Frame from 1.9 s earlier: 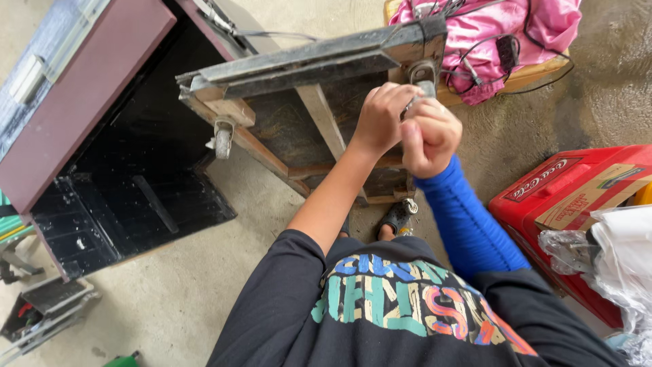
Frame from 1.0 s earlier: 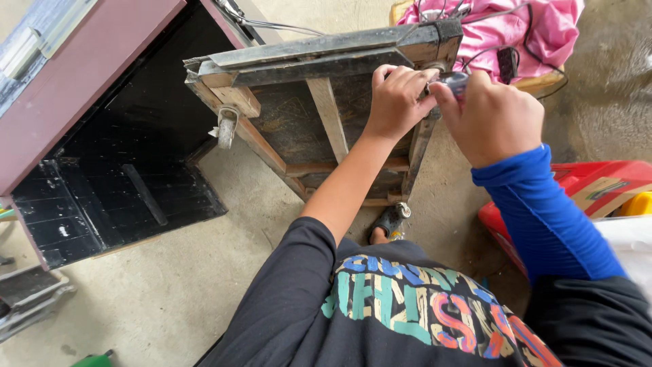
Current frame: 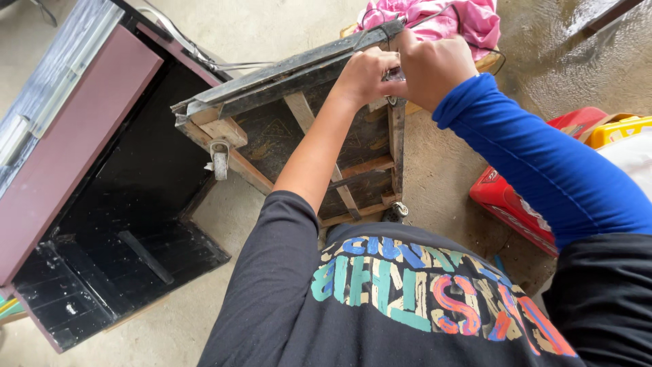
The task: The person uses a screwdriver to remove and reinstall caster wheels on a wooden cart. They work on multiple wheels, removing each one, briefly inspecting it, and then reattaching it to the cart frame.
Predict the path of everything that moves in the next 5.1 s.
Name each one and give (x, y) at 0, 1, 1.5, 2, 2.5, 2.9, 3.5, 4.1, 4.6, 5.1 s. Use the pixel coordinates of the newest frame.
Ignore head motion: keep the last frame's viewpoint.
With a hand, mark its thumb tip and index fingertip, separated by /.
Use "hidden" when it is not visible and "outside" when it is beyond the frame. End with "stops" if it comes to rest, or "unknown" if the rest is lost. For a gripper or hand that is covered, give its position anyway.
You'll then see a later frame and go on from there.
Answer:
screwdriver with clear and black handle: (394, 73) (396, 79) (451, 93) (501, 106) (454, 118) (426, 109) (428, 112) (426, 112) stops
left hand: (399, 83)/(400, 66) (376, 82)/(370, 76) (385, 63)/(384, 77) (387, 70)/(385, 82) (384, 71)/(384, 80) (382, 75)/(382, 81) (377, 77)/(381, 86) (380, 79)/(384, 86) (371, 123)/(360, 126) (423, 95)/(423, 104)
right hand: (388, 84)/(403, 60) (398, 85)/(397, 56) (412, 96)/(395, 74) (530, 120)/(536, 109) (469, 134)/(459, 123) (435, 123)/(430, 119) (435, 127)/(432, 122) (432, 126)/(429, 121) (430, 115)/(423, 118) (438, 108)/(423, 117)

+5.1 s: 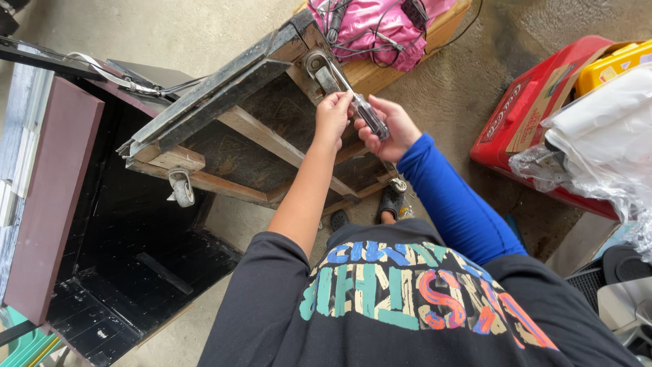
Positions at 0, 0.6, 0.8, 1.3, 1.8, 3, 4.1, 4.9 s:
left hand: (352, 88)/(356, 96) (350, 83)/(357, 92) (357, 81)/(367, 87) (353, 87)/(365, 92) (354, 82)/(367, 89) (357, 92)/(362, 107) (353, 98)/(371, 99) (360, 100)/(377, 106)
right hand: (369, 100)/(356, 113) (349, 114)/(361, 107) (375, 101)/(362, 115) (356, 115)/(370, 125) (368, 107)/(362, 127) (367, 115)/(367, 126) (373, 118)/(374, 139) (373, 116)/(373, 130)

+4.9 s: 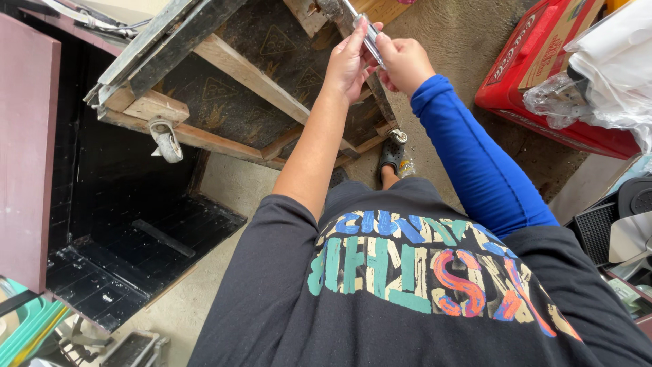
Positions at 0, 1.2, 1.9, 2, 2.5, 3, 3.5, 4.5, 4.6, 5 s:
screwdriver with clear and black handle: (361, 22) (363, 18) (363, 17) (367, 26) (369, 22) (362, 35) (367, 24) (351, 31) (350, 32) (360, 52)
left hand: (363, 12)/(383, 22) (355, 5)/(371, 18) (357, 6)/(381, 15) (362, 1)/(378, 17) (360, 4)/(374, 23) (361, 1)/(376, 15) (370, 4)/(373, 24) (342, 29)/(363, 33) (339, 25)/(363, 38) (354, 49)/(375, 57)
right hand: (378, 36)/(378, 56) (371, 28)/(366, 42) (369, 47)/(383, 51) (369, 51)/(390, 38) (376, 46)/(396, 41) (375, 61)/(370, 27) (381, 56)/(387, 34) outside outside outside

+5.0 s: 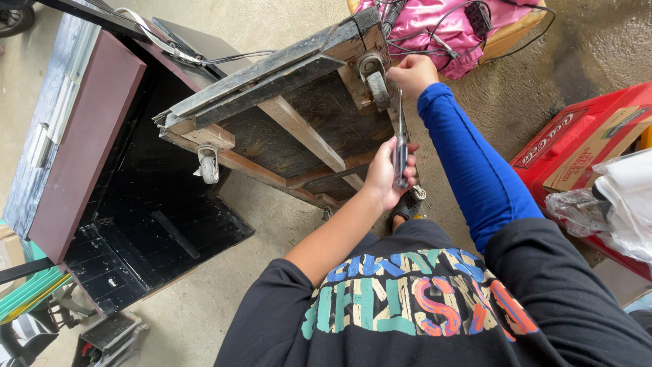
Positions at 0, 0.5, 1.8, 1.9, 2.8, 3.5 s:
screwdriver with clear and black handle: (400, 143) (354, 177) (380, 260) (377, 271) (411, 233) (416, 217)
left hand: (396, 140)/(413, 150) (358, 186)/(362, 191) (280, 224)/(280, 220) (272, 233)/(273, 231) (369, 204)/(370, 199) (380, 201)/(379, 196)
right hand: (383, 67)/(392, 71) (388, 123)/(395, 126) (375, 267)/(382, 271) (372, 275)/(382, 278) (406, 233)/(412, 231) (413, 216)/(417, 212)

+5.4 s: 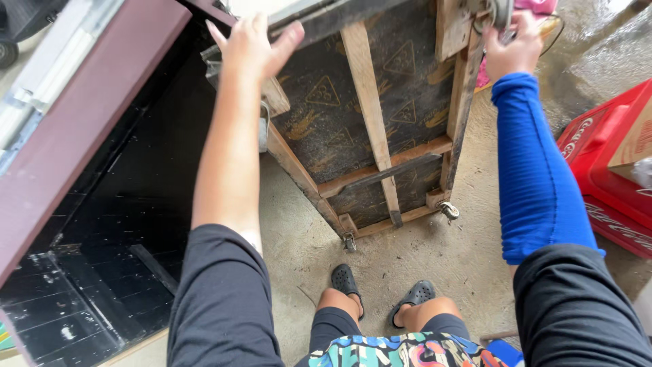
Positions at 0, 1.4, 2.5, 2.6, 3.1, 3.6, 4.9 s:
screwdriver with clear and black handle: (505, 35) (651, 185) (412, 214) (378, 233) outside outside hidden
wooden cart with caster wheels: (369, 112) (418, 200) (304, 272) (287, 292) (245, 350) (258, 340) (279, 303)
left hand: (309, 28)/outside (560, 211)/(494, 158) outside outside outside outside outside
right hand: (494, 18)/(506, 12) (627, 177)/(618, 146) (399, 245)/(392, 211) (373, 266)/(368, 236) outside outside (353, 186)/(351, 195)

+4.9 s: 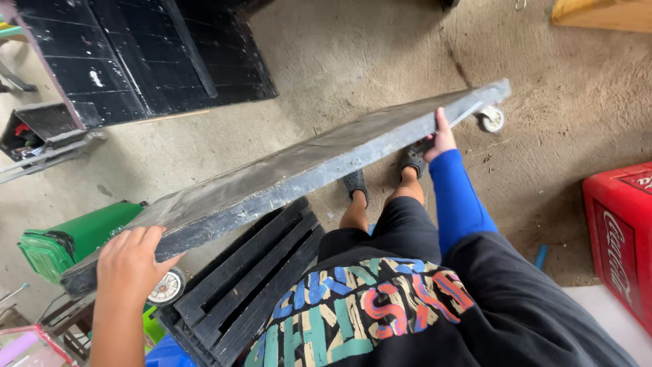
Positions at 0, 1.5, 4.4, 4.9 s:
screwdriver with clear and black handle: hidden (427, 140) outside (651, 92)
wooden cart with caster wheels: (301, 168) (516, 169) hidden (480, 24)
left hand: (179, 255)/(162, 232) (399, 242)/(372, 117) unknown
right hand: (443, 100)/(432, 107) (407, 118)/(434, 110) outside outside/(626, 102)

